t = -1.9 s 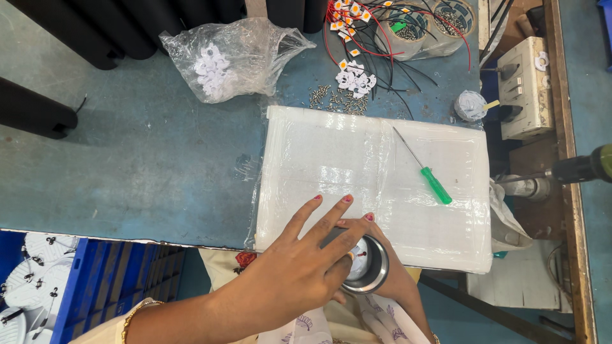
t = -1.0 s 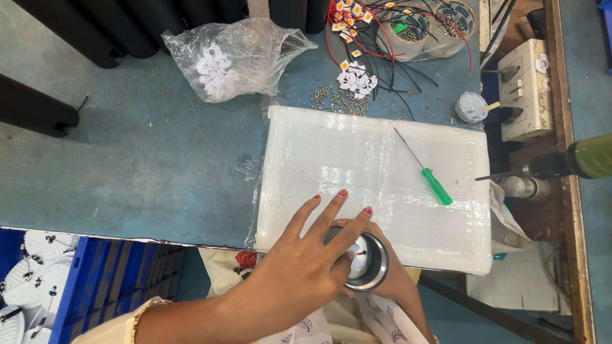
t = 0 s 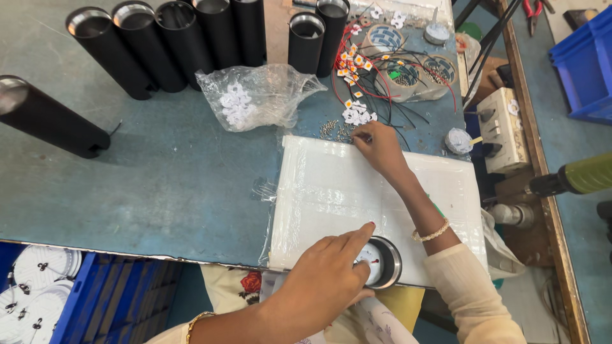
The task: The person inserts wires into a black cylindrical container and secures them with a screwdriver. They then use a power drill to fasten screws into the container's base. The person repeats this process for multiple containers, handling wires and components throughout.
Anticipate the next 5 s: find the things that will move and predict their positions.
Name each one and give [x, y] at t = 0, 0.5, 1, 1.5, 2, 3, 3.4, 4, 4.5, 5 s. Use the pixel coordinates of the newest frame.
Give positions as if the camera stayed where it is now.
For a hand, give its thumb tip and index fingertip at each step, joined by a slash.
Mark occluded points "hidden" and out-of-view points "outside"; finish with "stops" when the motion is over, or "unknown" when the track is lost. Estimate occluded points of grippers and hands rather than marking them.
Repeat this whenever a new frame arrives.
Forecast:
black cylindrical container: [377, 263] [373, 264] [367, 264] [370, 264] [374, 261] [377, 276] [376, 276] [378, 264] stops
green electric screwdriver: [581, 177] [581, 177] [581, 177] [581, 177] [581, 177] [581, 177] [581, 177] [581, 177] [596, 204] [555, 284]
right hand: [356, 139]/[352, 134] [351, 141]/[354, 138] [404, 208]/[400, 201] [462, 210]/[459, 205] [458, 201]/[456, 194] [377, 259]/[368, 249] [375, 257]/[367, 249] [474, 241]/[459, 225] outside outside/[565, 200]

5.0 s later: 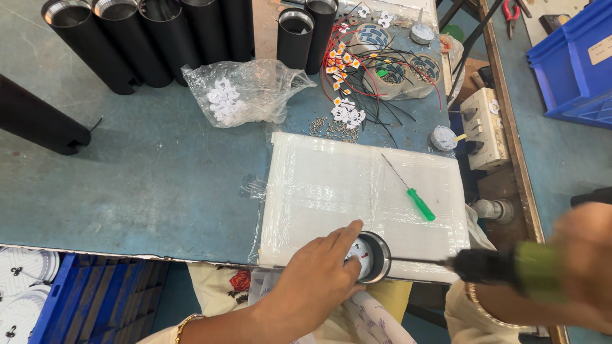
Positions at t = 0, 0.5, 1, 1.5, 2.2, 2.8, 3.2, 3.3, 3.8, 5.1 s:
black cylindrical container: [367, 257] [369, 258] [370, 259] [371, 259] [369, 258] [369, 256] [368, 257] [369, 257] [366, 251] [350, 248]
green electric screwdriver: [540, 270] [514, 193] [510, 184] [509, 193] [511, 197] [514, 219] [509, 215] [509, 211] [509, 226] [441, 56]
left hand: [356, 293]/[349, 266] [355, 293]/[350, 264] [356, 295]/[349, 264] [357, 294]/[351, 265] [355, 294]/[349, 264] [356, 292]/[349, 263] [357, 292]/[349, 265] [356, 292]/[349, 265] [362, 286]/[349, 259] [308, 174]/[311, 161]
right hand: outside/[549, 189] outside/[496, 181] outside/[487, 176] outside/[486, 176] outside/[496, 183] [548, 199]/[471, 211] [536, 208]/[464, 202] [536, 210]/[467, 199] outside/[544, 184] [476, 72]/[420, 60]

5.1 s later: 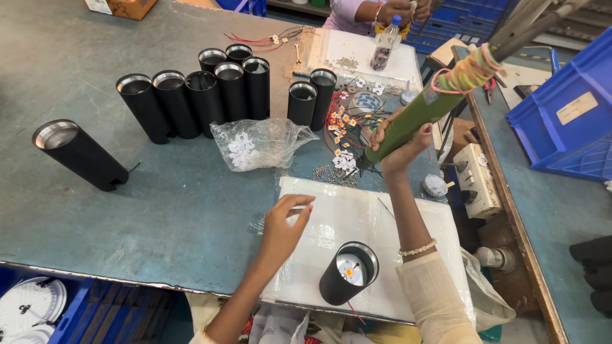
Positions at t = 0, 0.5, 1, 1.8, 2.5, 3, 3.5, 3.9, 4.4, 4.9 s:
black cylindrical container: [348, 273] [348, 273] [348, 273] [348, 273] [348, 273] [348, 273] [348, 273] [357, 270] [364, 268] [369, 268]
green electric screwdriver: [413, 118] [397, 115] [383, 113] [422, 110] [431, 115] [446, 127] [501, 131] [526, 226] [507, 283] [471, 270]
left hand: [310, 209]/[313, 199] [312, 193]/[314, 189] [311, 195]/[314, 191] [332, 191]/[333, 181] [339, 194]/[334, 192] [344, 205]/[336, 203] [338, 215]/[328, 184] [356, 303]/[347, 226] [358, 297]/[353, 269] [352, 291]/[347, 278]
right hand: [434, 128]/[395, 120] [416, 126]/[378, 117] [404, 122]/[367, 117] [455, 120]/[398, 112] [470, 128]/[404, 121] [488, 142]/[417, 134] [544, 165]/[458, 149] [594, 216]/[577, 238] [555, 299]/[562, 314] [497, 290]/[527, 295]

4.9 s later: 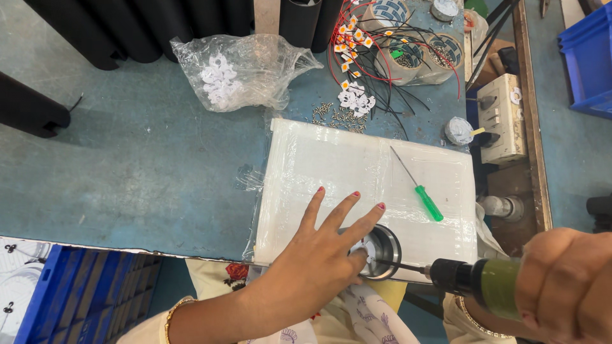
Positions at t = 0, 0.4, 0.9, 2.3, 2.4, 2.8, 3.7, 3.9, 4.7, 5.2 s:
black cylindrical container: [374, 252] [378, 255] [377, 253] [378, 252] [378, 253] [377, 253] [368, 251] [369, 252] [310, 231] outside
green electric screwdriver: [516, 289] [511, 295] [503, 292] [533, 302] [534, 305] [533, 287] [547, 232] [542, 227] outside outside
left hand: [351, 285]/[346, 269] [353, 280]/[342, 275] [355, 276]/[344, 270] [353, 274]/[353, 258] [355, 278]/[353, 259] [370, 288]/[362, 260] [371, 283]/[348, 248] [373, 282]/[349, 247] [322, 254]/[269, 206] [20, 105]/outside
right hand: [557, 333]/[592, 335] [562, 336]/[590, 343] [547, 338]/[583, 339] [562, 282]/[545, 294] [565, 291]/[543, 291] [607, 270]/[597, 259] outside/[518, 199] outside/[493, 219] outside [605, 226]/[582, 234]

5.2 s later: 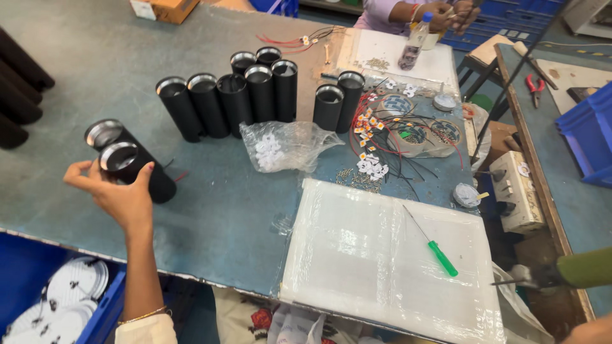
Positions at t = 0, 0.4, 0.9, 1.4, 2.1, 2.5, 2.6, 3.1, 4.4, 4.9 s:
black cylindrical container: [327, 108] [327, 108] [331, 104] [377, 241] [382, 261] [381, 260] [380, 262] [393, 269] stops
green electric screwdriver: [579, 269] [569, 210] stops
LED chip with red and black wires: hidden hidden hidden hidden hidden hidden hidden [381, 123] [423, 202] [428, 231]
left hand: [153, 164]/[92, 166] [185, 150]/[137, 138] [343, 116]/[321, 93] [380, 266]/[376, 209] [382, 161]/[381, 158] [376, 158]/[376, 153] [377, 151]/[376, 149] [363, 115]/[361, 112] [287, 168]/[227, 135] [381, 235]/[390, 221]
right hand: [605, 262]/[587, 271] [414, 269]/[409, 269] [376, 266]/[375, 269] [364, 278]/[397, 245] [357, 280]/[375, 250] [356, 283]/[375, 252] [358, 284]/[376, 251] [418, 228]/[448, 203] [460, 271]/[454, 277] [489, 299]/[486, 301]

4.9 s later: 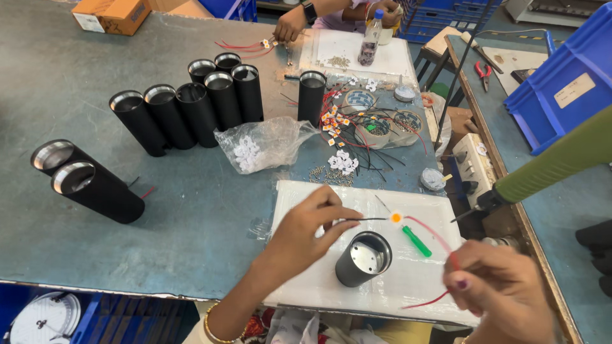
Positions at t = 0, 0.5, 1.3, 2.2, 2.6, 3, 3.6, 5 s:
LED chip with red and black wires: [396, 218] [431, 206] [353, 264] [355, 236] [375, 228] [374, 223] [378, 221] [370, 229]
left hand: [352, 228]/[359, 212] [347, 242]/[348, 236] [357, 272]/[363, 252] [351, 263]/[350, 249] [347, 263]/[342, 247] [350, 258]/[346, 228] [354, 256]/[348, 226] [358, 266]/[359, 259]
right hand: [458, 274]/[455, 276] [465, 260]/[466, 245] [404, 285]/[398, 271] [371, 273]/[370, 262] stops

